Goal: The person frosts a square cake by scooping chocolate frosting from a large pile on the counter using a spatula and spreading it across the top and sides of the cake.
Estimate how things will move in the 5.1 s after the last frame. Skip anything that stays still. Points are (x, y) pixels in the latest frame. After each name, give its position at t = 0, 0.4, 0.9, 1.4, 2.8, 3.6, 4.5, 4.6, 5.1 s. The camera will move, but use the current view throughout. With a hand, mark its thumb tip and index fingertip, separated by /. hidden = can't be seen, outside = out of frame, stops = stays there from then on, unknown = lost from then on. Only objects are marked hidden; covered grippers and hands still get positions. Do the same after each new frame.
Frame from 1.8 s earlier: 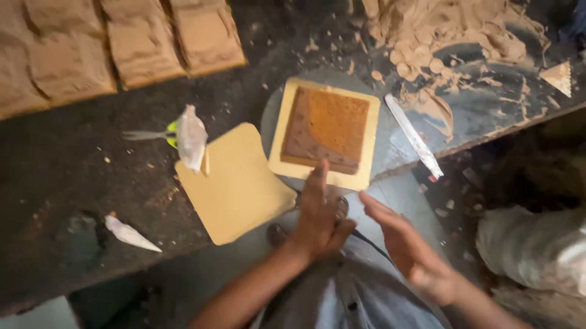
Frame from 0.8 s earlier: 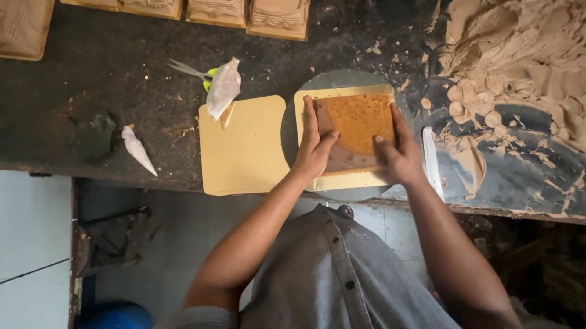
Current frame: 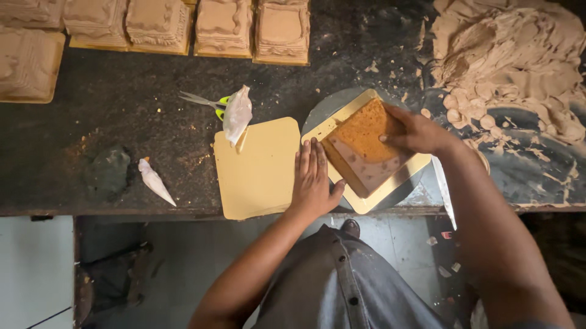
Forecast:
long metal icing spatula: (444, 190) (444, 190) (444, 190) (453, 186) (497, 143) (488, 103) (499, 167) (524, 166) (480, 184)
small brown cake scrap: hidden hidden hidden (302, 173) (238, 134) stops
left hand: (342, 183)/(316, 144) (316, 246)/(289, 198) (325, 195)/(315, 168) (337, 180)/(333, 167) (305, 186)/(302, 184) (305, 198)/(308, 200) (327, 176)/(310, 168) stops
right hand: (386, 141)/(385, 104) (329, 233)/(289, 193) (414, 218)/(428, 190) (465, 220)/(468, 204) (503, 154)/(493, 144) (487, 108)/(479, 92) (502, 194)/(500, 180) (517, 179)/(514, 184) (475, 200)/(481, 187)

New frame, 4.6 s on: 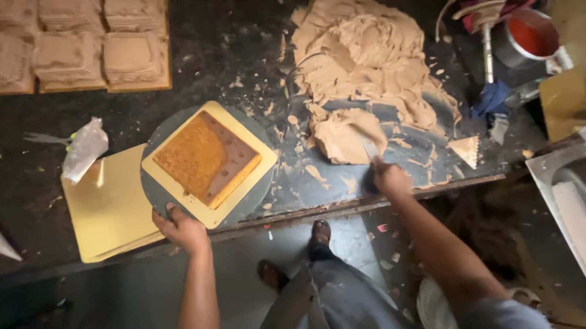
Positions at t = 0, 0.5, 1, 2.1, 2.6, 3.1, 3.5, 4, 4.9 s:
long metal icing spatula: (371, 151) (348, 176) (346, 167) (373, 159) (348, 172) (335, 155) (346, 180) (394, 135) (337, 122)
left hand: (169, 209)/(153, 208) (168, 208)/(153, 205) (168, 208)/(150, 207) (156, 225)/(162, 225) (161, 224)/(152, 219) (146, 208)/(132, 207) (143, 216)/(131, 211) (157, 216)/(142, 211) (146, 227)/(141, 225)
right hand: (372, 164)/(375, 168) (351, 192)/(355, 178) (358, 188)/(364, 184) (401, 169)/(401, 166) (368, 184)/(371, 178) (358, 169)/(353, 157) (353, 186)/(359, 182) (396, 153)/(398, 148) (350, 137)/(353, 136)

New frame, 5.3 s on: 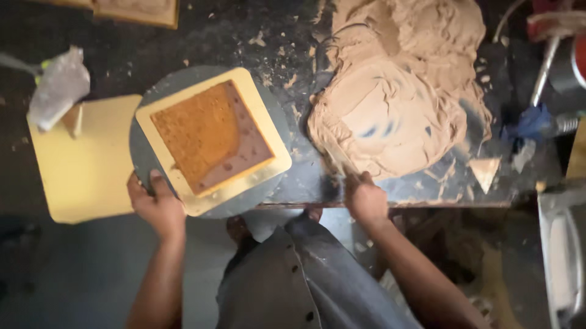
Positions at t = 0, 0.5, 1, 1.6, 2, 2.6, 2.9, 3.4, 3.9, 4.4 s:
long metal icing spatula: (341, 160) (373, 168) (420, 154) (391, 143) (385, 115) (374, 149) (362, 162) (432, 160) (388, 120) (379, 159)
left hand: (151, 171)/(138, 161) (152, 153)/(138, 146) (160, 168)/(146, 161) (150, 180)/(141, 176) (152, 167)/(140, 160) (144, 155)/(129, 147) (141, 151)/(128, 145) (155, 162)/(159, 171) (151, 187)/(153, 191) (148, 170)/(135, 165)
right hand: (351, 190)/(354, 181) (378, 194)/(382, 185) (425, 183)/(425, 172) (396, 164)/(393, 153) (380, 145)/(381, 136) (363, 172)/(367, 164) (366, 191)/(369, 181) (456, 181)/(456, 178) (398, 157)/(394, 146) (373, 176)/(376, 165)

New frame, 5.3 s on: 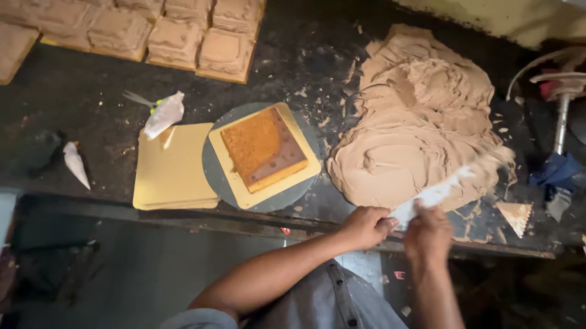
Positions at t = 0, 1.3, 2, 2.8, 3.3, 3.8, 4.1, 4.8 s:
long metal icing spatula: (440, 190) (463, 217) (386, 212) (295, 150) (283, 163) (308, 130) (310, 163) (307, 162)
left hand: (397, 222)/(390, 225) (356, 243)/(347, 222) (222, 224)/(213, 210) (228, 191)/(223, 175) (239, 195)/(235, 180) (234, 205)/(235, 194) (218, 189)/(215, 178) (213, 197)/(210, 181)
right hand: (418, 202)/(418, 199) (467, 241)/(470, 225) (401, 236)/(392, 215) (321, 185)/(319, 174) (305, 183)/(305, 177) (324, 159)/(330, 154) (331, 198)/(332, 187) (329, 195)/(331, 190)

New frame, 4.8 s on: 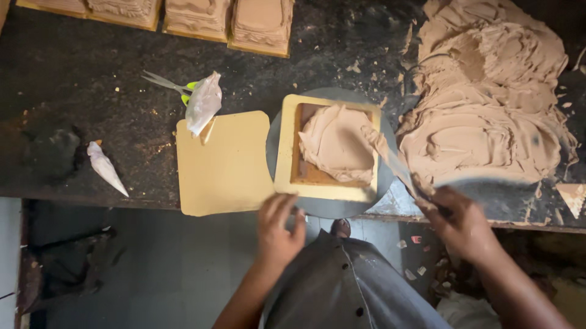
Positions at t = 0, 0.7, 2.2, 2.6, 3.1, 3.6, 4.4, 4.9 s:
square sponge cake: (335, 144) (325, 151) (325, 151) (325, 151) (325, 151) (333, 160) (338, 157) (341, 150)
gold square cake board: (329, 148) (322, 155) (322, 155) (322, 155) (322, 155) (328, 164) (334, 161) (337, 159)
long metal icing spatula: (397, 167) (449, 166) (461, 211) (401, 221) (427, 185) (376, 169) (372, 186) (410, 177)
left hand: (302, 213)/(298, 195) (320, 210)/(313, 195) (315, 214)/(317, 207) (333, 215)/(333, 209) (338, 225)/(331, 205) (340, 233)/(335, 210) (325, 232)/(324, 217) (303, 221)/(301, 205)
right hand: (430, 208)/(429, 201) (465, 190)/(460, 183) (464, 247)/(468, 227) (412, 237)/(406, 226) (464, 219)/(450, 213) (410, 198)/(407, 190) (406, 210)/(406, 206) (434, 216)/(434, 205)

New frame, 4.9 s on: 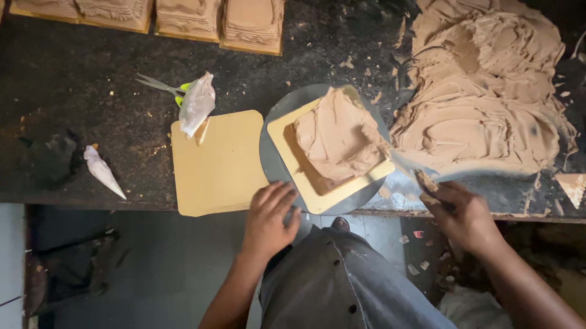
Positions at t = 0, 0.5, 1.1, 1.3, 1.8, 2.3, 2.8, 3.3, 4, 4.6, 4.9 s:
long metal icing spatula: (403, 164) (410, 137) (401, 117) (391, 154) (403, 121) (370, 178) (397, 169) (408, 120) (359, 179) (370, 169) (407, 134)
left hand: (297, 210)/(294, 195) (308, 217)/(305, 203) (317, 232)/(314, 217) (291, 209)/(286, 192) (324, 236)/(322, 218) (310, 214)/(309, 201) (289, 204)/(284, 189) (334, 237)/(334, 219) (319, 220)/(314, 203) (302, 215)/(303, 201) (308, 224)/(309, 214)
right hand: (427, 201)/(427, 191) (432, 176)/(439, 175) (418, 156)/(423, 155) (416, 192)/(418, 186) (421, 162)/(424, 158) (400, 215)/(395, 210) (424, 206)/(421, 198) (429, 158)/(429, 157) (394, 203)/(392, 193) (398, 206)/(393, 199) (419, 177)/(423, 170)

